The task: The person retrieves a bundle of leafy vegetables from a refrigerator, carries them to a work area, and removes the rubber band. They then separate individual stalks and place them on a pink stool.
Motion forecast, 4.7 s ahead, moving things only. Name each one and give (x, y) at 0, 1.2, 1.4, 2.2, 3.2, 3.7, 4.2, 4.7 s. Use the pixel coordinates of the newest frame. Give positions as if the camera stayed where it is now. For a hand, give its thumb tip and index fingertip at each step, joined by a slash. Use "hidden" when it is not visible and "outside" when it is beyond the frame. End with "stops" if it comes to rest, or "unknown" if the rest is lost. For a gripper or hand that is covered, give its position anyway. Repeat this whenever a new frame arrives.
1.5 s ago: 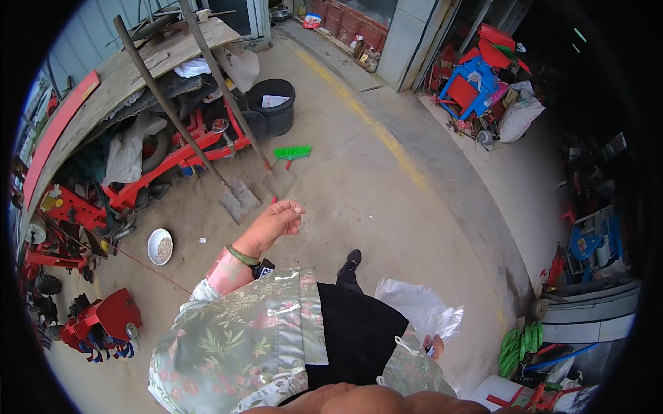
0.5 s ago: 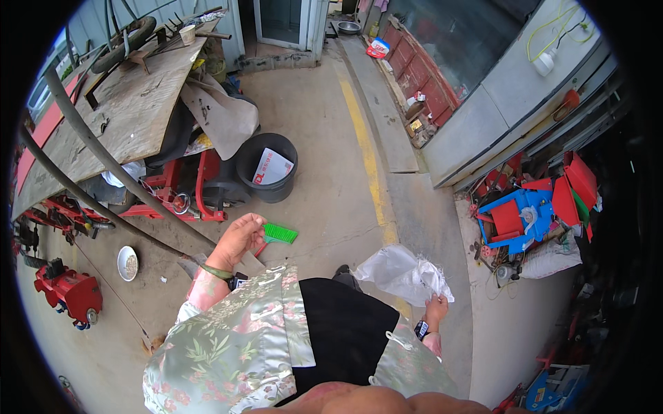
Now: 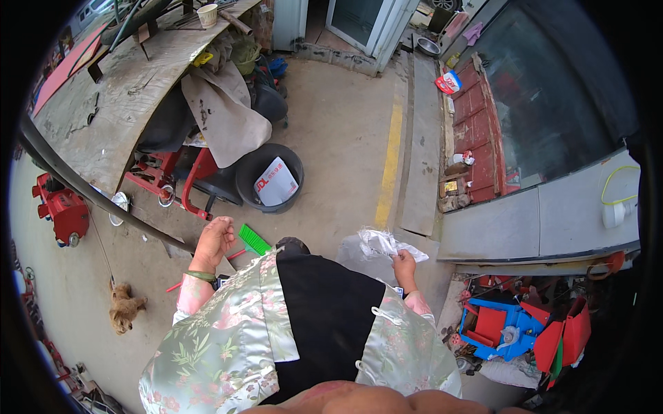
white plastic sack: (373, 250) (302, 112) stops
left hand: (227, 220)/(230, 221) (317, 122)/(318, 124) (355, 130)/(356, 132) (476, 238)/(473, 240) (487, 363)/(484, 363) (497, 399)/(494, 399) (497, 407)/(495, 406) (515, 402)/(513, 399)
right hand: (392, 256)/(394, 255) (394, 160)/(395, 161) (422, 190)/(423, 192) (495, 334)/(496, 323) outside outside outside outside

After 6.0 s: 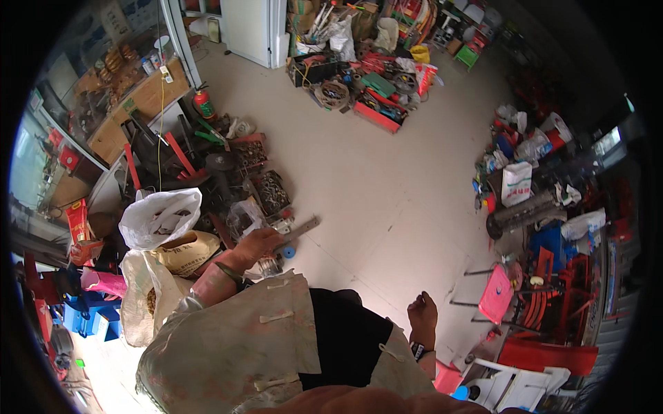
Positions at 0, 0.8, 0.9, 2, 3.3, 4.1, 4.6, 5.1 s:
left hand: (281, 237)/(281, 242) (275, 143)/(273, 146) (272, 130)/(272, 133) (246, 47)/(244, 48) (171, 40)/(171, 41) (133, 46)/(133, 46) (112, 59)/(113, 58) (102, 62)/(102, 62)
right hand: (419, 295)/(419, 293) (384, 91)/(385, 95) (381, 86)/(382, 89) (296, 20)/(299, 21) (193, 14)/(194, 14) (161, 20)/(161, 20) (132, 35)/(132, 35) (121, 43)/(121, 43)

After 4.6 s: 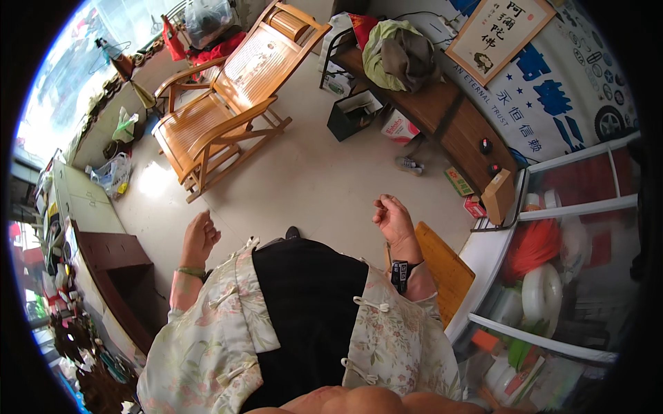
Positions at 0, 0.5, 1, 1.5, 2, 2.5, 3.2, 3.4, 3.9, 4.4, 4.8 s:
wooden rocking chair: (230, 107) (230, 107) (230, 107) (230, 107) (235, 65) (214, 88) (182, 96) (182, 96) hidden hidden hidden
left hand: (207, 212)/(206, 221) (265, 105)/(265, 105) (271, 69)/(274, 71) (293, 36)/(292, 39) (319, 30)/(317, 30) (279, 46)/(275, 46) (259, 25)/(247, 27) (277, 7)/(268, 10) outside outside outside
right hand: (385, 197)/(383, 197) (402, 108)/(401, 108) (349, 50)/(348, 51) (331, 42)/(333, 42) (317, 42)/(317, 45) (276, 66)/(273, 68) (301, 6)/(300, 10) outside outside outside outside

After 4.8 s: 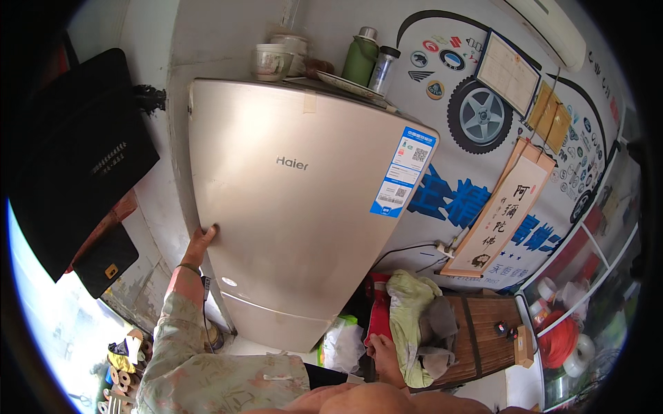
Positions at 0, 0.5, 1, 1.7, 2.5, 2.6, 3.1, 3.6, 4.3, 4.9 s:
upper refrigerator door: (298, 199) (276, 226) (320, 291) (459, 303) (430, 285) stops
plastic bag of leafy greens: hidden hidden hidden (298, 184) (298, 184) (300, 185) (299, 191) (284, 194) (269, 246) (277, 266)
left hand: (215, 227)/(214, 221) (189, 302)/(186, 277) outside/(289, 392) (351, 412)/(366, 399) (275, 188)/(271, 184) (284, 179)/(280, 173) (281, 184)/(281, 184) (265, 201)/(267, 201) (244, 258)/(252, 256) (259, 255)/(261, 250)
right hand: (374, 336)/(370, 343) (368, 356)/(365, 356) (343, 407)/(337, 381) (425, 398)/(432, 377) (358, 379)/(358, 376) (351, 373)/(350, 369) (324, 341)/(325, 336) (322, 221)/(315, 220) (284, 272)/(302, 247) (310, 284)/(305, 282)

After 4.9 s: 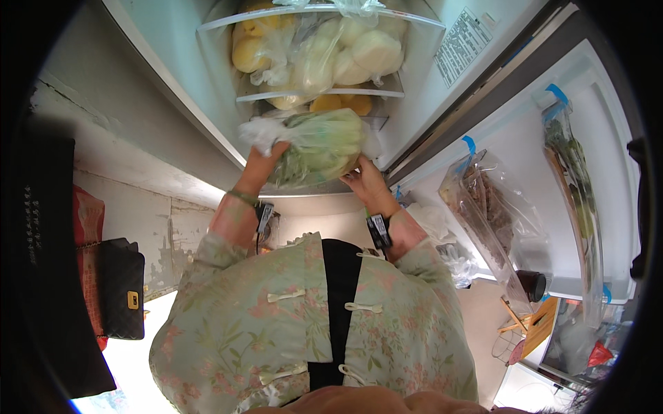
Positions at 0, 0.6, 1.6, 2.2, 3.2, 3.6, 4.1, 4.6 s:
plastic bag of leafy greens: (313, 148) (320, 161) (314, 162) (321, 160) (323, 174) (324, 167) (321, 173) (327, 176)
left hand: (284, 142)/(283, 133) (314, 144)/(307, 126) (317, 129)/(320, 135) (313, 140)/(322, 152) (316, 146)/(313, 137) (322, 141)/(325, 142) (322, 143)/(327, 144) (325, 146)/(331, 159)
right hand: (358, 154)/(349, 152) (342, 140)/(347, 126) (334, 141)/(339, 131) (327, 153)/(329, 142) (334, 152)/(338, 149) (342, 143)/(348, 143) (334, 156)/(337, 154) (343, 142)/(343, 141)

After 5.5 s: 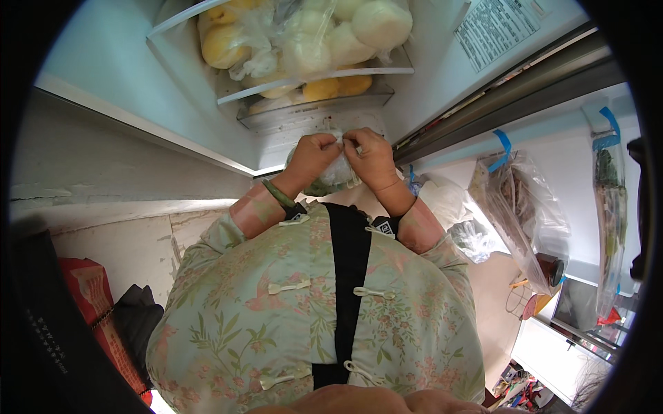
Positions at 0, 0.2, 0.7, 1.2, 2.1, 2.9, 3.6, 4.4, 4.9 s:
left hand: (340, 148)/(338, 153) (334, 142)/(343, 145) (350, 146)/(349, 141) (345, 139)/(347, 142) (343, 144)/(342, 141) (339, 136)/(339, 135) (319, 125)/(323, 121) (298, 117)/(303, 125) (274, 116)/(287, 123)
right hand: (349, 142)/(349, 136) (352, 151)/(343, 133) (356, 117)/(352, 124) (352, 134)/(352, 127) (348, 135)/(349, 132) (349, 140)/(354, 141) (378, 129)/(379, 130) (370, 142)/(377, 120) (376, 146)/(380, 135)

